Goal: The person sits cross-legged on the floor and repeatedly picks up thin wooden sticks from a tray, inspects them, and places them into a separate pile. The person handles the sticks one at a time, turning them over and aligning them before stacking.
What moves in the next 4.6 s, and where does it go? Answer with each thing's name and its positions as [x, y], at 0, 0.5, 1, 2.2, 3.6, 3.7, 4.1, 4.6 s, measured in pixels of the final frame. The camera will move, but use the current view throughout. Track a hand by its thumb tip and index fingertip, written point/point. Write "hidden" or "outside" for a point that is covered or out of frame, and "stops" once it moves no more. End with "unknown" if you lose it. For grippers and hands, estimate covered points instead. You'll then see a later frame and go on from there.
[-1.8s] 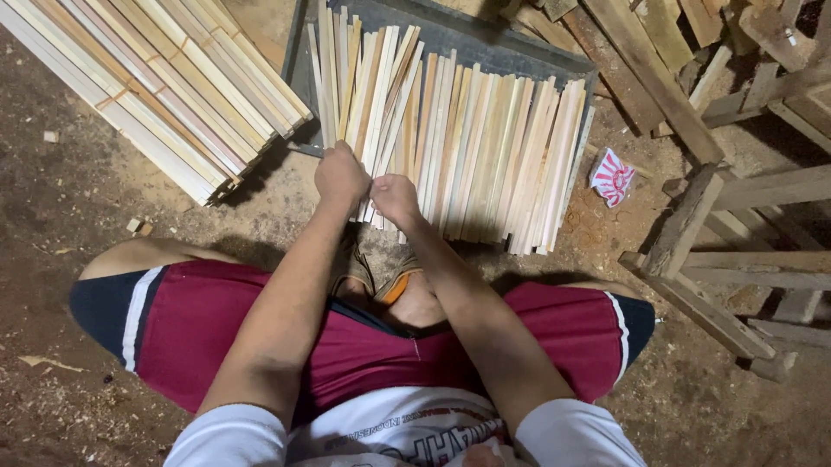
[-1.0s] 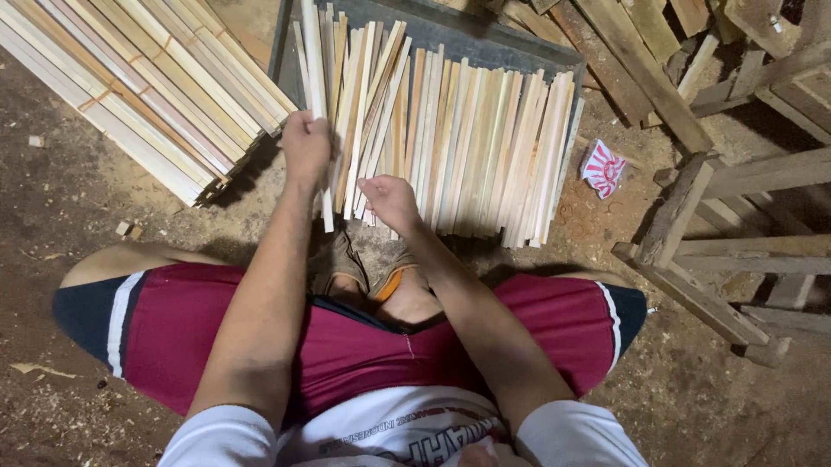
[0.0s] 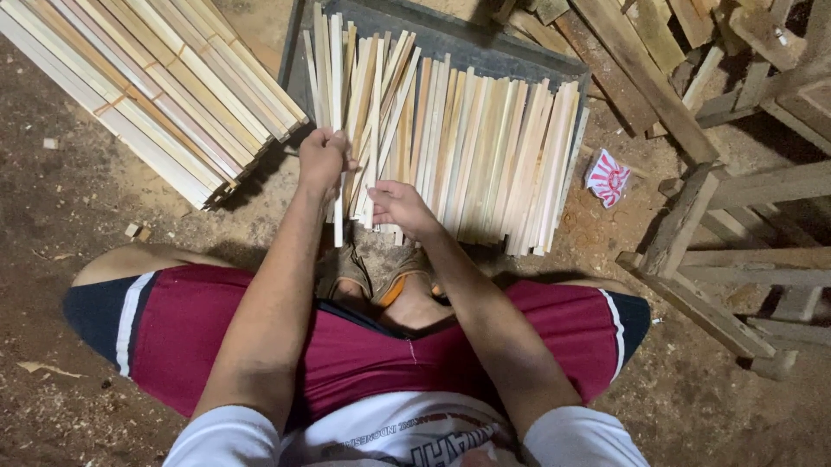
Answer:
bundle of white and tan wooden sticks: [338, 130] [363, 134] [345, 129] [313, 126] [398, 125] [398, 125] [389, 128] [316, 128]
left hand: [336, 133]/[343, 138] [363, 134]/[367, 135] [342, 126]/[362, 133] [315, 123]/[324, 126] [401, 137]/[400, 139] [397, 133]/[399, 136] [390, 132]/[395, 135] [322, 103]/[326, 112]
right hand: [371, 189]/[375, 188] [382, 212]/[380, 197] [358, 217]/[361, 207] [367, 182]/[379, 182] [409, 219]/[411, 200] [410, 215]/[410, 197] [406, 218]/[407, 196] [383, 184]/[386, 181]

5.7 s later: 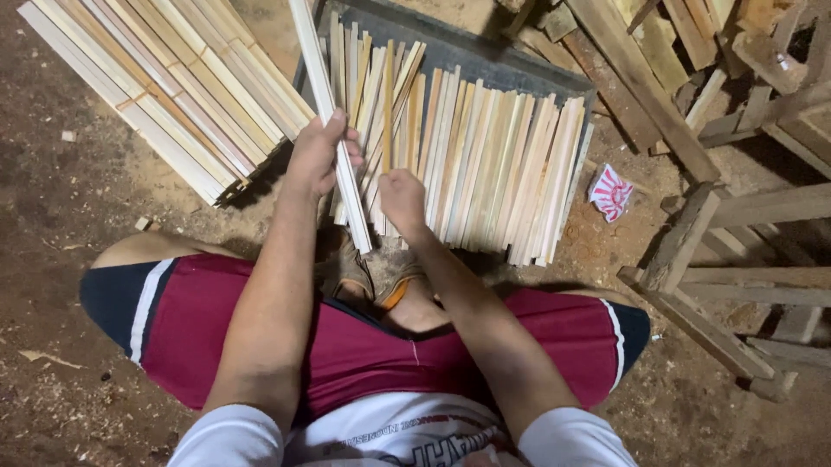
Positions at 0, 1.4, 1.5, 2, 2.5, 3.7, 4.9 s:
bundle of white and tan wooden sticks: [330, 119] [478, 129] [472, 126] [430, 134] [452, 124] [481, 212] [543, 180]
left hand: [342, 108]/[348, 118] [503, 133]/[489, 131] [490, 127]/[483, 137] [453, 119]/[449, 121] [477, 109]/[477, 128] [538, 221]/[518, 207] [575, 206]/[564, 196]
right hand: [381, 183]/[382, 183] [471, 234]/[486, 207] [464, 231]/[478, 206] [544, 219]/[514, 193] [447, 231]/[450, 226] [565, 202]/[585, 186] [498, 213]/[496, 212]

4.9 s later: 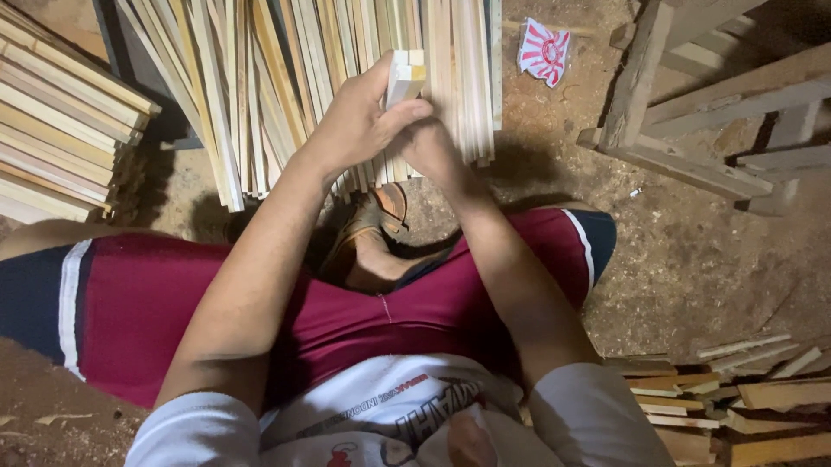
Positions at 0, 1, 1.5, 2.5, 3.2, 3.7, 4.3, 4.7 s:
bundle of white and tan wooden sticks: [405, 80] [428, 35] [397, 36] [361, 119] [370, 136] [376, 133] [364, 153] [374, 179]
thin orange rubber band: hidden hidden hidden hidden hidden hidden [409, 98] [443, 96]
left hand: [428, 106]/[417, 96] [378, 60]/[365, 36] [409, 49]/[401, 21] [372, 39]/[384, 41] [376, 78]/[385, 90] [397, 66]/[390, 52] [383, 107]/[400, 122] [401, 136]/[409, 156]
right hand: [389, 136]/[388, 135] [408, 55]/[409, 55] [386, 78]/[384, 92] [467, 88]/[467, 72] [520, 113]/[526, 113] [447, 67]/[446, 68] [427, 73]/[423, 85] [483, 2]/[442, 15]

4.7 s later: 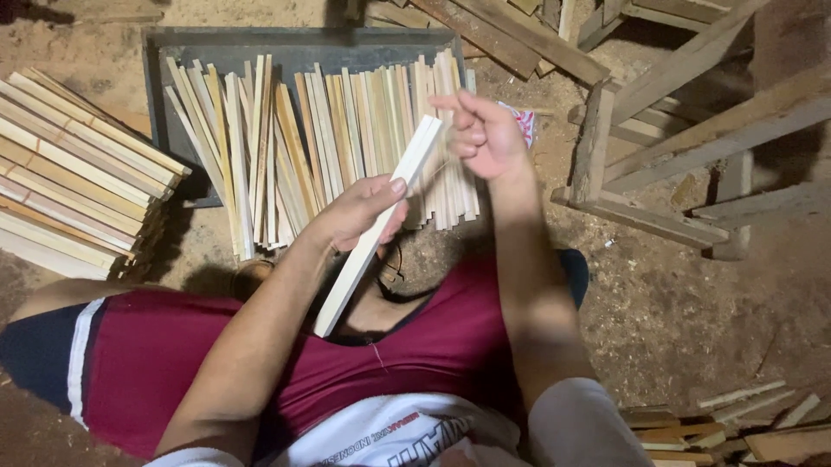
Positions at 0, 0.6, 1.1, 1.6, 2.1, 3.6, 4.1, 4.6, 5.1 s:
bundle of white and tan wooden sticks: [379, 223] [338, 226] [333, 206] [353, 227] [349, 186] [285, 157] [257, 154] [273, 151] [276, 187]
thin orange rubber band: [434, 158] [355, 222] [372, 207] [432, 205] [350, 181] hidden hidden hidden [284, 198]
left hand: [401, 187]/[407, 204] [357, 195]/[365, 203] [362, 168]/[353, 180] [401, 221]/[386, 214] [361, 193]/[349, 149] [285, 121]/[296, 137] [240, 110]/[261, 130] [258, 104]/[271, 110] [183, 73]/[188, 68]
right hand: [460, 92]/[431, 101] [349, 247]/[340, 241] [411, 193]/[411, 205] [457, 152]/[457, 167] [369, 197]/[364, 179] [344, 235]/[343, 243] [370, 209]/[342, 204] [342, 234]/[339, 245] [339, 271]/[336, 272]

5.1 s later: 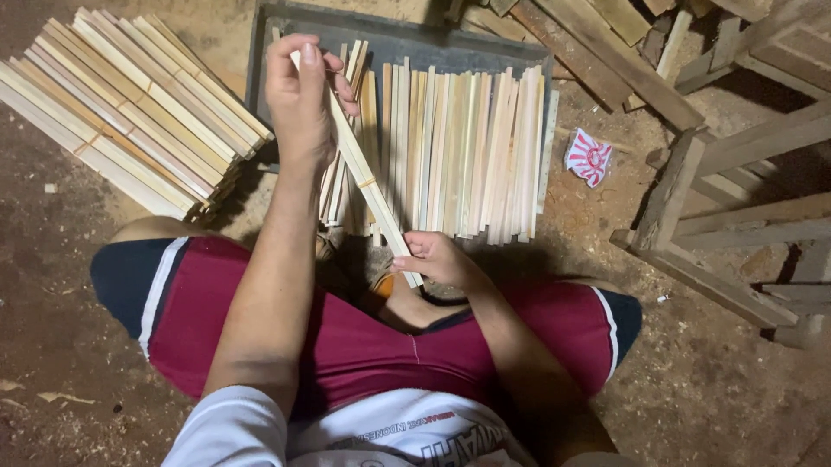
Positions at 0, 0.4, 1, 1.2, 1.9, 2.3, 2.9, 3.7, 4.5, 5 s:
bundle of white and tan wooden sticks: [361, 171] [387, 136] [386, 127] [385, 128] [298, 133] [154, 131] [90, 118] hidden hidden hidden
thin orange rubber band: [366, 183] hidden hidden hidden [302, 139] [159, 135] [91, 119] hidden hidden hidden
left hand: [312, 47]/[315, 43] [395, 105]/[400, 107] [395, 120]/[389, 115] [392, 123]/[387, 120] [317, 142]/[298, 131] [150, 154]/[117, 151] [157, 156]/[118, 151] [321, 122]/[310, 104] [482, 190]/[481, 175] [499, 196]/[499, 185]
right hand: [395, 264]/[392, 264] [402, 247]/[397, 237] [411, 225]/[420, 212] [409, 228]/[417, 204] [341, 209]/[343, 194] [224, 191]/[223, 179] [160, 173]/[156, 159] [361, 140]/[373, 129] [512, 206]/[521, 204] [504, 212]/[510, 216]

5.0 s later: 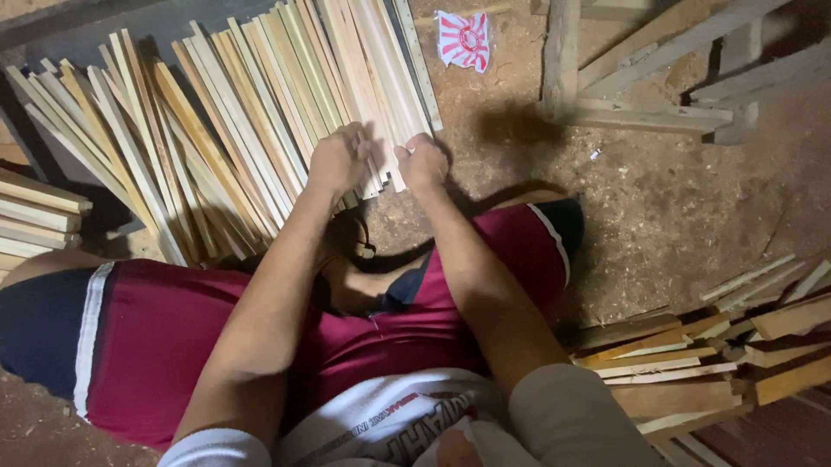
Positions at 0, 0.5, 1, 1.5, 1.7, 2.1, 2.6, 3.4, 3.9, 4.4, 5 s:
bunch of pale pinkish wooden sticks: [379, 88] [379, 88] [369, 86] [251, 112] [280, 121] [295, 121] [279, 119] [264, 102] [268, 113] [271, 116] [272, 102]
left hand: [367, 147]/[364, 131] [352, 152]/[348, 136] [347, 144]/[342, 130] [251, 108]/[255, 108] [285, 120]/[285, 113] [298, 125]/[298, 119] [287, 110]/[298, 116] [269, 102]/[269, 93] [271, 105]/[275, 100] [276, 110]/[282, 108] [264, 104]/[287, 100]
right hand: [394, 151]/[404, 151] [414, 136]/[421, 134] [390, 140]/[395, 138] [298, 184]/[301, 181] [386, 143]/[398, 139] [420, 136]/[423, 142] [405, 123]/[406, 122] [338, 187]/[338, 160] [341, 167]/[344, 153] [420, 138]/[427, 135] [348, 177]/[361, 159]

